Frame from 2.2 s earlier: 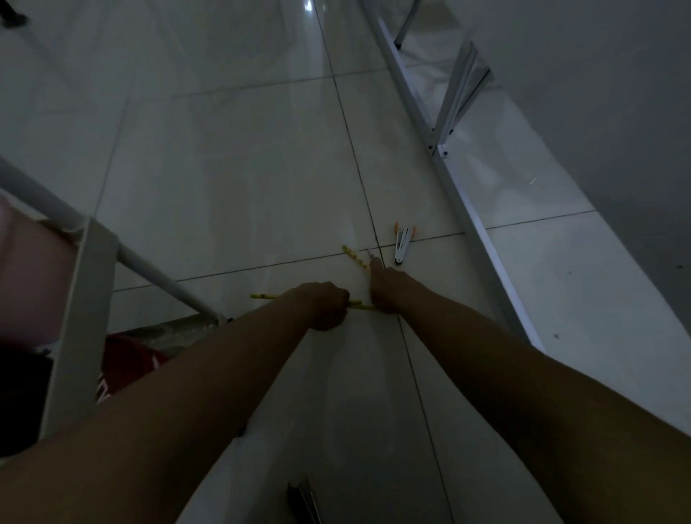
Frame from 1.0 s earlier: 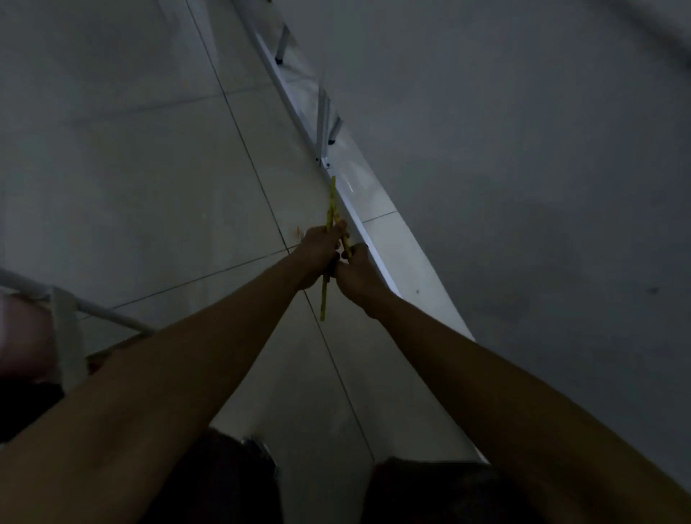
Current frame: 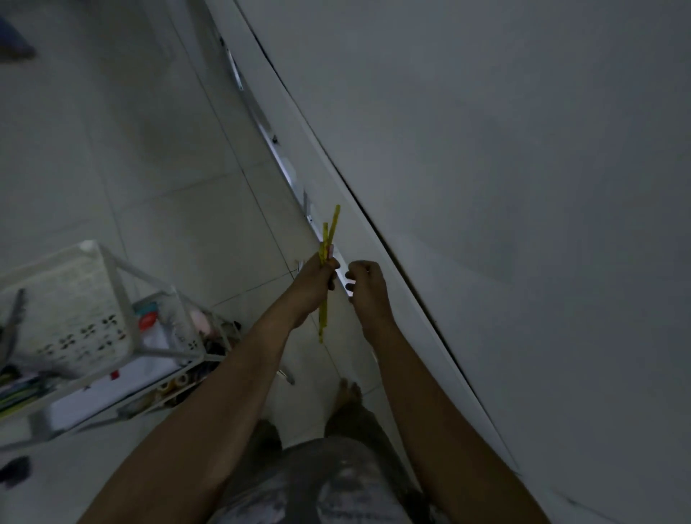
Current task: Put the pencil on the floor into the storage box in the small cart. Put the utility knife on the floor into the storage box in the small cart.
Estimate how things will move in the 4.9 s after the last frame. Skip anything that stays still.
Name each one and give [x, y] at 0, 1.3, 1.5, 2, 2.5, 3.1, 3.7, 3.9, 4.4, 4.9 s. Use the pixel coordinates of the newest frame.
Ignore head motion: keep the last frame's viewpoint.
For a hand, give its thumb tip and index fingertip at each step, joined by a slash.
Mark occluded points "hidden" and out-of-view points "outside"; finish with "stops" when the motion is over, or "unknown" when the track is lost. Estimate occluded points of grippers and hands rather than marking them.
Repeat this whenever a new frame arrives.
yellow patterned pencil: [328, 261] [134, 268] [119, 282] [31, 348] [23, 362] [32, 356] outside outside outside hidden
yellow patterned pencil: [323, 282] [130, 273] [114, 288] [26, 358] [17, 369] [29, 363] outside outside outside hidden
left hand: [334, 260]/[336, 247] [91, 312]/[75, 266] [70, 332]/[62, 292] outside outside outside [143, 347]/[149, 347] [237, 341]/[244, 340] [277, 346]/[278, 342] [282, 354]/[273, 350]
right hand: [351, 267]/[347, 268] [46, 276]/[56, 271] [44, 292]/[55, 291] outside outside [5, 368]/[1, 362] [184, 312]/[171, 306] [258, 301]/[251, 297] [297, 319]/[295, 316] [277, 333]/[276, 327]

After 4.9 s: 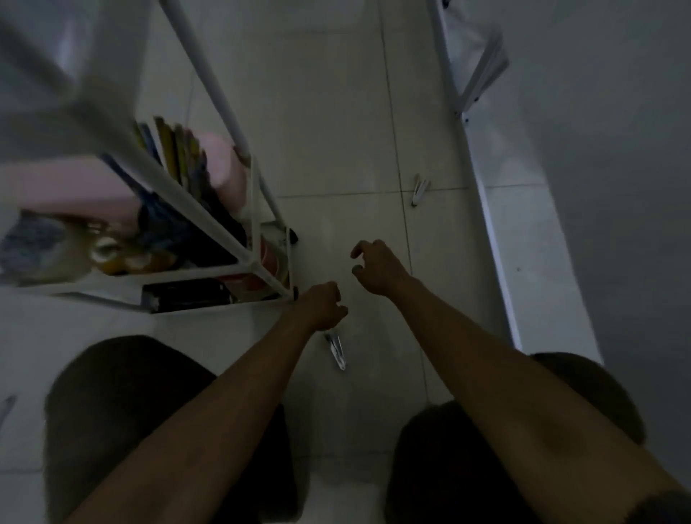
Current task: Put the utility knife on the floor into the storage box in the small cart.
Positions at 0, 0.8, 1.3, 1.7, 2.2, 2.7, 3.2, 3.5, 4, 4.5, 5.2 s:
orange-tipped metal stapler: [419, 190] [419, 190] [419, 190] [420, 188] [415, 233] [408, 257] [394, 279] [394, 287] [418, 247] hidden hidden
yellow-tipped metal stapler: [336, 350] [357, 298] [354, 266] [355, 265] [354, 269] [362, 296] [359, 304] [362, 287] [378, 242] hidden hidden
left hand: [349, 308]/[335, 295] [363, 301]/[352, 298] [377, 300]/[344, 252] [376, 299]/[344, 250] [376, 299]/[344, 253] [362, 303]/[352, 279] [361, 309]/[353, 294] [368, 291]/[359, 277] [390, 251]/[377, 230] unknown
right hand: [354, 266]/[356, 257] [382, 281]/[401, 263] [384, 252]/[405, 222] [386, 229]/[409, 194] [397, 250]/[410, 244] [403, 281]/[415, 253] [396, 287]/[401, 277] [388, 290]/[398, 292] [416, 232]/[420, 245] unknown

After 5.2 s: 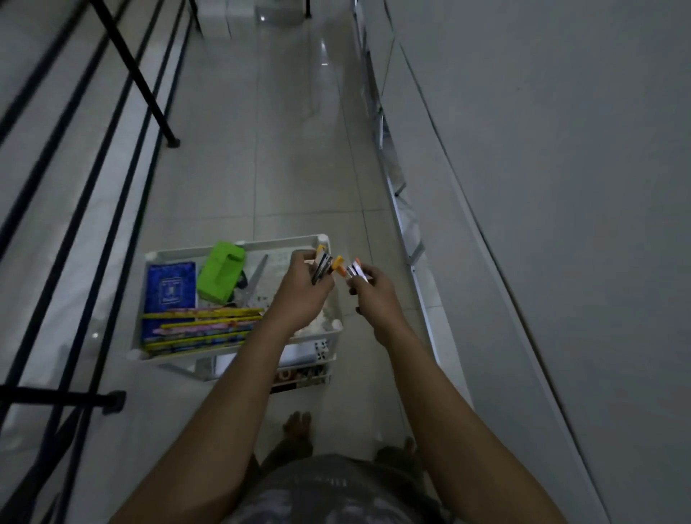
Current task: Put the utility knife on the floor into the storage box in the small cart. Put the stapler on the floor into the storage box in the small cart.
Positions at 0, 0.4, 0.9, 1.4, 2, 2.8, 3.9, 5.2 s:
orange-tipped metal stapler: [357, 273] [319, 268] [321, 268] [304, 268] [291, 280] [294, 266] stops
yellow-tipped metal stapler: [323, 265] [286, 261] [303, 260] [298, 258] [294, 258] [300, 254] [294, 250] [292, 252]
left hand: [329, 273]/[321, 257] [279, 272]/[280, 254] [289, 267]/[292, 255] [275, 256]/[278, 244] [267, 259]/[275, 250] [285, 271]/[275, 231] [271, 258]/[264, 240] outside
right hand: [349, 273]/[352, 266] [309, 278]/[322, 266] [311, 281]/[324, 270] [298, 278]/[295, 254] [294, 283]/[290, 275] [301, 269]/[316, 237] [300, 269]/[310, 247] [82, 472]/[93, 449]

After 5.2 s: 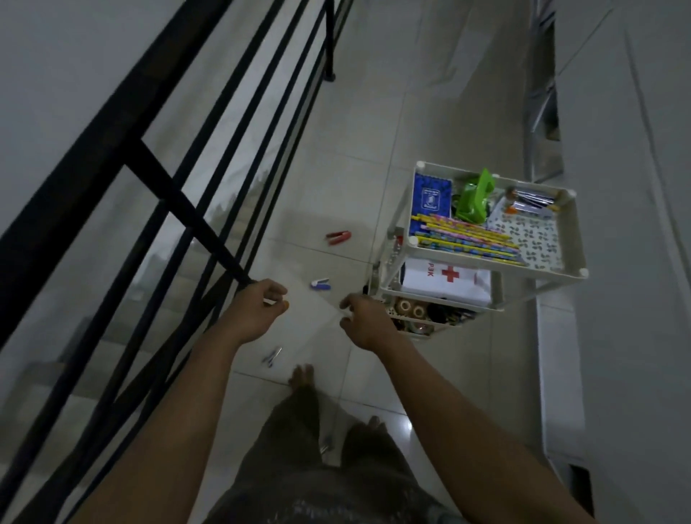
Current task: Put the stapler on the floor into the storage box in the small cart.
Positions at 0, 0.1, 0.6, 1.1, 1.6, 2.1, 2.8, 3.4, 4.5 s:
purple-tipped metal stapler: [272, 355] [272, 355] [272, 355] [272, 355] [272, 355] [271, 357] [313, 369] [346, 392] [502, 246]
blue-tipped metal stapler: [326, 444] [326, 444] [326, 444] [326, 444] [326, 434] [318, 388] [325, 385] [373, 406] [545, 297]
left hand: [287, 302]/[287, 295] [283, 310]/[284, 302] [298, 398]/[300, 388] [293, 422]/[297, 411] [309, 410]/[312, 391] [290, 374]/[288, 360] [314, 381]/[308, 376] [350, 410]/[350, 398] [500, 258]/[511, 248]
right hand: [341, 319]/[342, 306] [333, 321]/[336, 309] [326, 401]/[332, 385] [309, 447]/[322, 428] [319, 438]/[330, 425] [315, 387]/[321, 380] [331, 383]/[323, 385] [381, 404]/[369, 402] [550, 296]/[538, 288]

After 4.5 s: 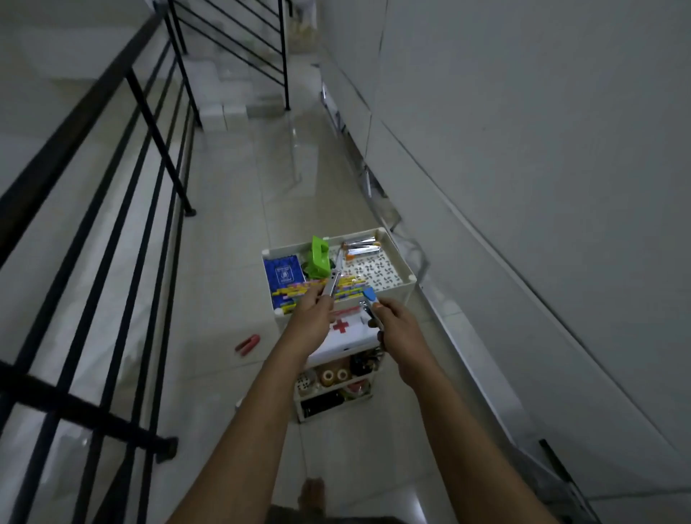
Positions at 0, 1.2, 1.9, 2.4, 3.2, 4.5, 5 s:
purple-tipped metal stapler: [331, 284] [376, 254] [368, 252] [367, 255] [364, 248] [368, 255] [368, 255]
blue-tipped metal stapler: [373, 306] [397, 240] [379, 249] [389, 238] [369, 257] [371, 262] [375, 265]
left hand: [328, 293]/[335, 283] [381, 261]/[376, 248] [377, 258]/[372, 245] [367, 262]/[360, 249] [360, 257]/[364, 242] [364, 256]/[364, 248] [255, 274]/[258, 269]
right hand: [374, 303]/[367, 301] [393, 245]/[393, 245] [378, 257]/[382, 242] [384, 238]/[390, 231] [370, 265]/[367, 242] [378, 267]/[379, 255] [271, 279]/[271, 277]

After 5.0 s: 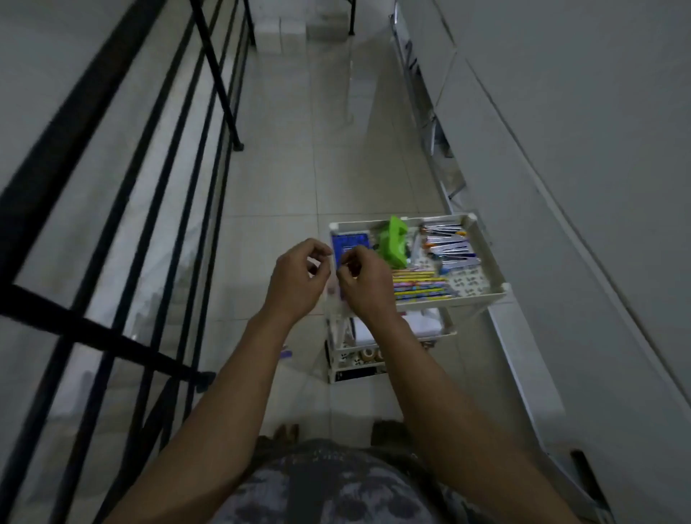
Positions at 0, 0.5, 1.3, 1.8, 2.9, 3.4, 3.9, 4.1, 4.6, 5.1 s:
blue and white stapler: [285, 353] [285, 353] [285, 353] [294, 344] [302, 348] [304, 350] [285, 337] [272, 322] [280, 279] [398, 263]
red plastic stapler: hidden [285, 296] [285, 296] [285, 296] [282, 311] [288, 330] [266, 326] [251, 317] [232, 279] [360, 268]
left hand: [326, 262]/[331, 257] [254, 327]/[254, 318] [272, 363]/[271, 350] [293, 350]/[288, 349] [283, 327]/[277, 314] [287, 340]/[271, 324] [265, 331]/[268, 328] [252, 317]/[253, 316] [237, 275]/[232, 268] [368, 279]/[369, 252]
right hand: [342, 268]/[342, 265] [265, 337]/[269, 327] [281, 364]/[286, 355] [292, 342]/[305, 337] [299, 350]/[300, 349] [298, 352]/[301, 351] [278, 342]/[278, 340] [260, 327]/[262, 324] [264, 288]/[271, 286] [369, 253]/[372, 246]

